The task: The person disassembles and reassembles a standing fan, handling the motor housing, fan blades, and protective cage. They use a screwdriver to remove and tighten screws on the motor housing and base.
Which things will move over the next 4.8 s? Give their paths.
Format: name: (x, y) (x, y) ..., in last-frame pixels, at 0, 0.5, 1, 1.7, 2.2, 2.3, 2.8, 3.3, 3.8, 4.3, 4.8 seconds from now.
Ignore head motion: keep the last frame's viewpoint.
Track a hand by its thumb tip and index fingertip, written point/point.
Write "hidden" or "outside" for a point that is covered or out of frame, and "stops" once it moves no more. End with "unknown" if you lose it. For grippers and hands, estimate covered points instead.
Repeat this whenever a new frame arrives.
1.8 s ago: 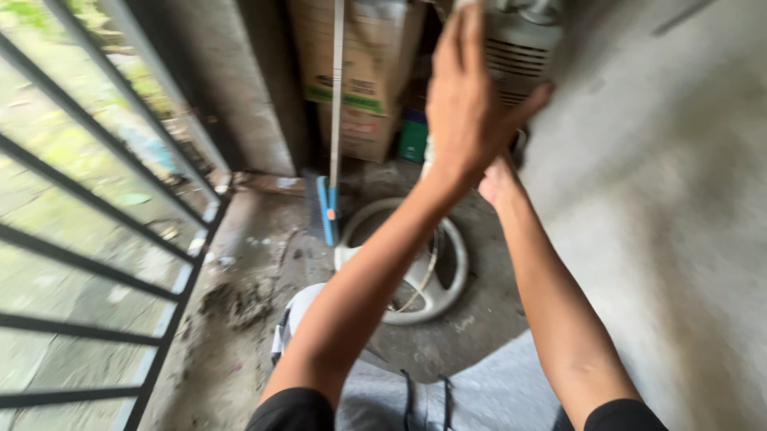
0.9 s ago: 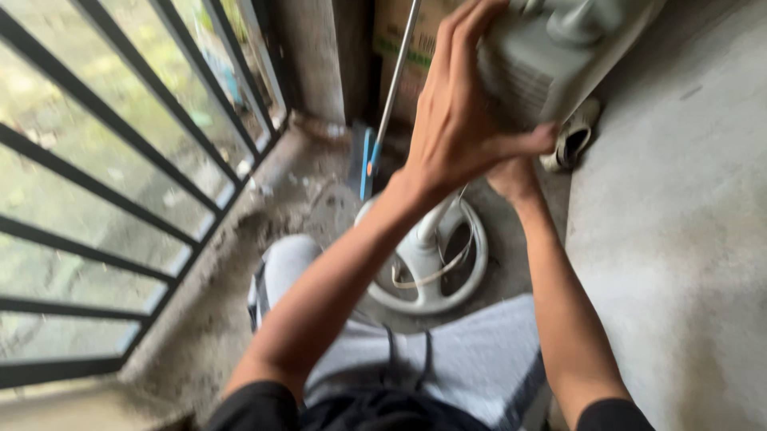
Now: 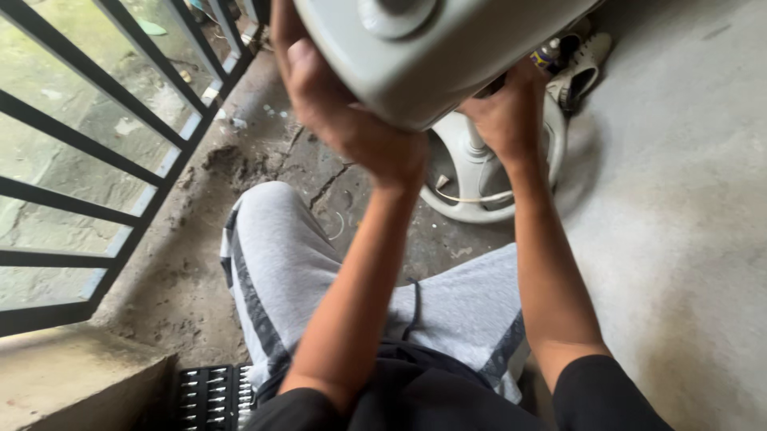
gray standing fan: (473, 78) (494, 53) (547, 51) (530, 59) stops
small metal screw: hidden (387, 87) (384, 142) (380, 200) (438, 166) (447, 161) (467, 157) hidden hidden hidden (521, 144)
black-handled screwdriver: hidden hidden hidden hidden hidden (485, 221) (502, 217) (506, 218) (514, 223) (507, 222) (503, 216)
left hand: (313, 62)/outside (315, 37)/outside (310, 147)/(322, 170) (346, 163)/(398, 160) (402, 117)/(465, 113) (413, 112)/(474, 112) (432, 106)/(497, 112) (457, 113)/(510, 125) (495, 140)/(517, 136) (517, 143)/(532, 154) (518, 146)/(534, 160)
right hand: (443, 84)/(475, 54) (470, 64)/(505, 25) (537, 57)/(565, 26) (522, 73)/(529, 47) (517, 211)/(505, 210) (492, 228)/(491, 223) (504, 230)/(509, 220) (506, 231)/(511, 220) (513, 235)/(517, 222) (510, 234)/(494, 234) (505, 227)/(489, 218)

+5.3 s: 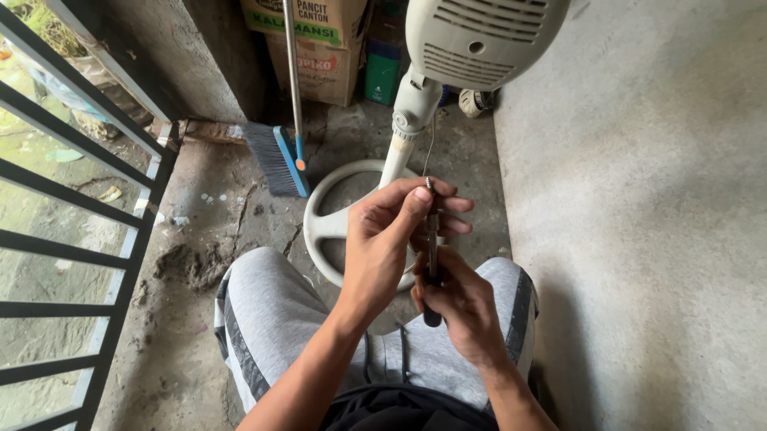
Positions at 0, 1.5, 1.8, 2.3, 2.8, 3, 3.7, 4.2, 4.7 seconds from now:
gray standing fan: (415, 105) (424, 98) (427, 101) (466, 127) (464, 115) (478, 90) (537, 123) (583, 153) (592, 171)
small metal screw: (428, 183) (493, 131) (529, 160) (605, 211) (616, 241) (619, 241) (667, 253) (674, 253) (685, 281)
black-handled screwdriver: (433, 254) (464, 222) (496, 246) (565, 281) (585, 304) (593, 302) (643, 307) (656, 308) (669, 330)
left hand: (421, 188)/(448, 190) (450, 100)/(440, 36) (453, 87)/(442, 59) (490, 128)/(457, 75) (484, 120)/(486, 110) (503, 90)/(500, 80) (556, 142)/(560, 100) (595, 173)/(606, 139) (608, 188)/(616, 154)
right hand: (425, 286)/(415, 267) (448, 250)/(451, 204) (478, 268)/(479, 229) (543, 307)/(549, 268) (568, 329)/(573, 291) (576, 327)/(581, 291) (624, 324)/(633, 293) (638, 327)/(648, 294) (651, 345)/(661, 314)

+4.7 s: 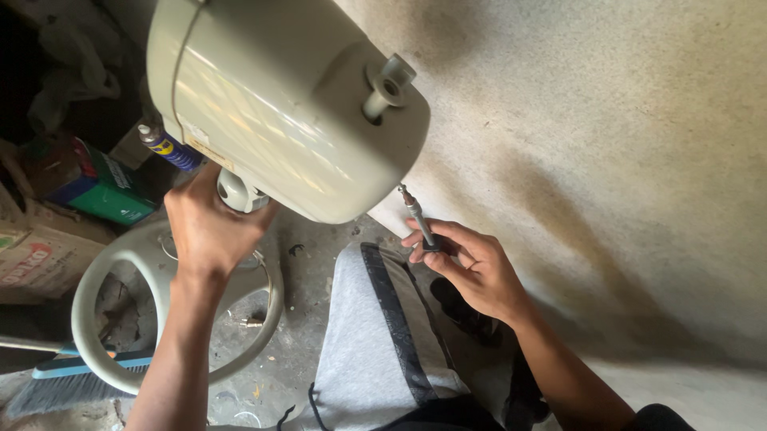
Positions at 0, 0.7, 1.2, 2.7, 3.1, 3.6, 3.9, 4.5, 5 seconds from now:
gray standing fan: (242, 189) (269, 185) (279, 188) (278, 188) (282, 188) (279, 194) (277, 195) (272, 191) (257, 184)
black-handled screwdriver: (427, 233) (449, 240) (458, 240) (478, 248) (482, 247) (488, 252) (490, 253) (490, 245) (476, 231)
left hand: (273, 185)/(247, 155) (299, 189)/(266, 176) (309, 189)/(276, 170) (313, 187)/(278, 163) (316, 188)/(280, 167) (312, 194)/(274, 179) (309, 196)/(273, 177) (301, 199)/(266, 173) (285, 196)/(255, 158)
right hand: (426, 259)/(413, 226) (450, 265)/(438, 230) (455, 261)/(443, 226) (487, 269)/(472, 232) (488, 268)/(474, 231) (497, 271)/(479, 231) (492, 275)/(489, 256) (492, 266)/(502, 246) (475, 258)/(492, 243)

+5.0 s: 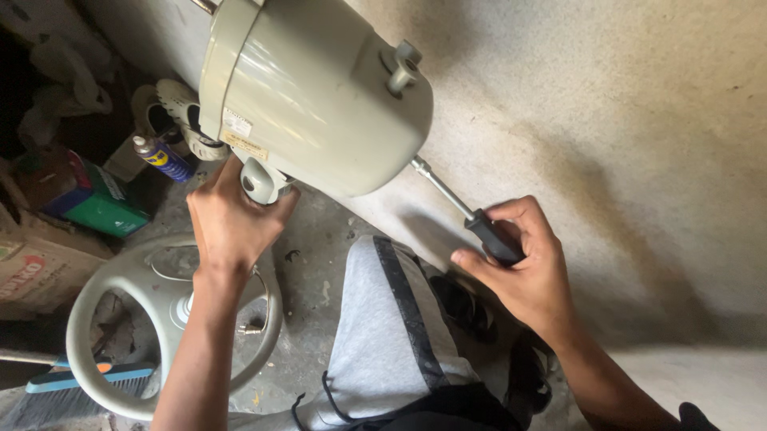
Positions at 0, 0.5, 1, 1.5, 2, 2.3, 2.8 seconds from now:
gray standing fan: (261, 177) (244, 180) (244, 184) (236, 181) (231, 188) stops
black-handled screwdriver: (469, 214) (461, 206) (464, 204) (460, 193) (455, 194) (447, 196) (453, 196)
left hand: (288, 188)/(259, 153) (272, 195)/(242, 150) (273, 191)/(200, 147) (267, 192)/(203, 153) (260, 197)/(195, 160) (257, 194)/(192, 164) (261, 196)/(185, 145)
right hand: (469, 239)/(484, 225) (472, 228)/(482, 216) (473, 226)/(483, 209) (474, 211)/(474, 202) (468, 207)/(466, 206) (454, 222)/(467, 208) (465, 217)/(474, 206)

